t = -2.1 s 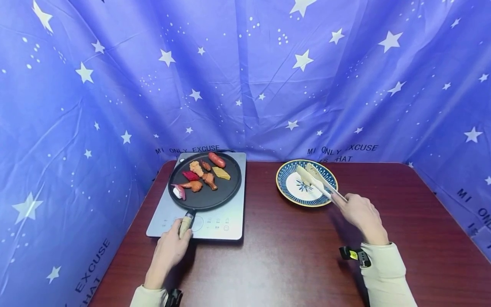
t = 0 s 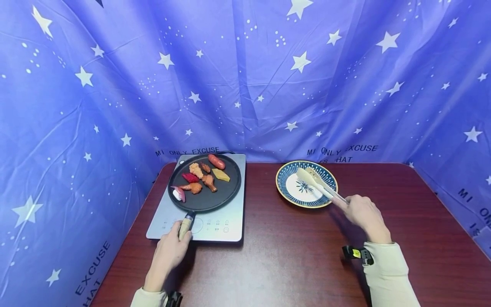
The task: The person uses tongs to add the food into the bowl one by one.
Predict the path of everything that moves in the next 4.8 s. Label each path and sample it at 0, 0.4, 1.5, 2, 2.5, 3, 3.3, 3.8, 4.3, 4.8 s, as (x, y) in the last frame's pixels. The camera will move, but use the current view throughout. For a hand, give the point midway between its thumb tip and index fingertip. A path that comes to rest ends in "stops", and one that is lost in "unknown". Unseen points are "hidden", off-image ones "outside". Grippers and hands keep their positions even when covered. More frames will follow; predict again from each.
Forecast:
cream-tipped metal tongs: (323, 188) (321, 187) (314, 185) (311, 184) (304, 183) (288, 182) (281, 183) (269, 185) (255, 190) (248, 196)
yellow and gray fish sushi piece: (306, 174) (304, 173) (294, 168) (291, 167) (282, 166) (265, 166) (257, 166) hidden hidden hidden
right hand: (345, 207) (344, 207) (338, 206) (336, 207) (331, 207) (316, 206) (309, 205) (296, 204) (282, 208) (275, 212)

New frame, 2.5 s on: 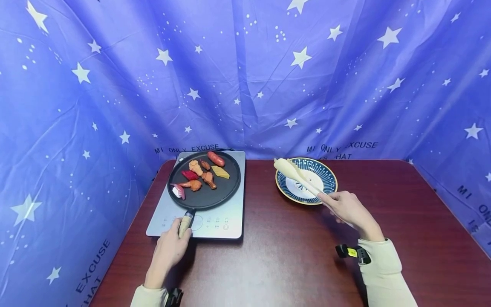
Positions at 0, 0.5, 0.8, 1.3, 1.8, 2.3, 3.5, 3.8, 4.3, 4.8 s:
cream-tipped metal tongs: (304, 181) (288, 180) (281, 180) (269, 183) (255, 188) (248, 193) (238, 195) (235, 196) (232, 198) (228, 199)
yellow and gray fish sushi piece: (282, 164) (265, 163) (257, 164) hidden hidden hidden hidden hidden (210, 191) (207, 192)
right hand: (331, 205) (316, 203) (309, 203) (296, 202) (282, 206) (275, 210) (265, 211) (263, 212) (260, 212) (255, 213)

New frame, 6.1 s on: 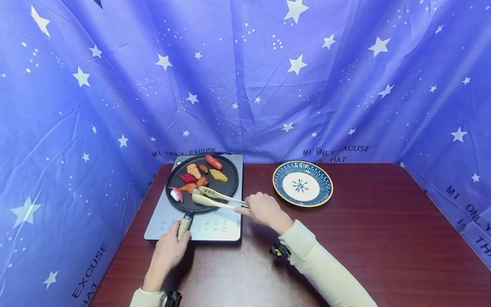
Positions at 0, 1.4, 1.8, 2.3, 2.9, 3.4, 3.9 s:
cream-tipped metal tongs: (221, 200) (262, 184) (294, 183) (316, 194) (327, 201) stops
right hand: (248, 212) (292, 203) (320, 204) (342, 214) (351, 220) (352, 226) (351, 228)

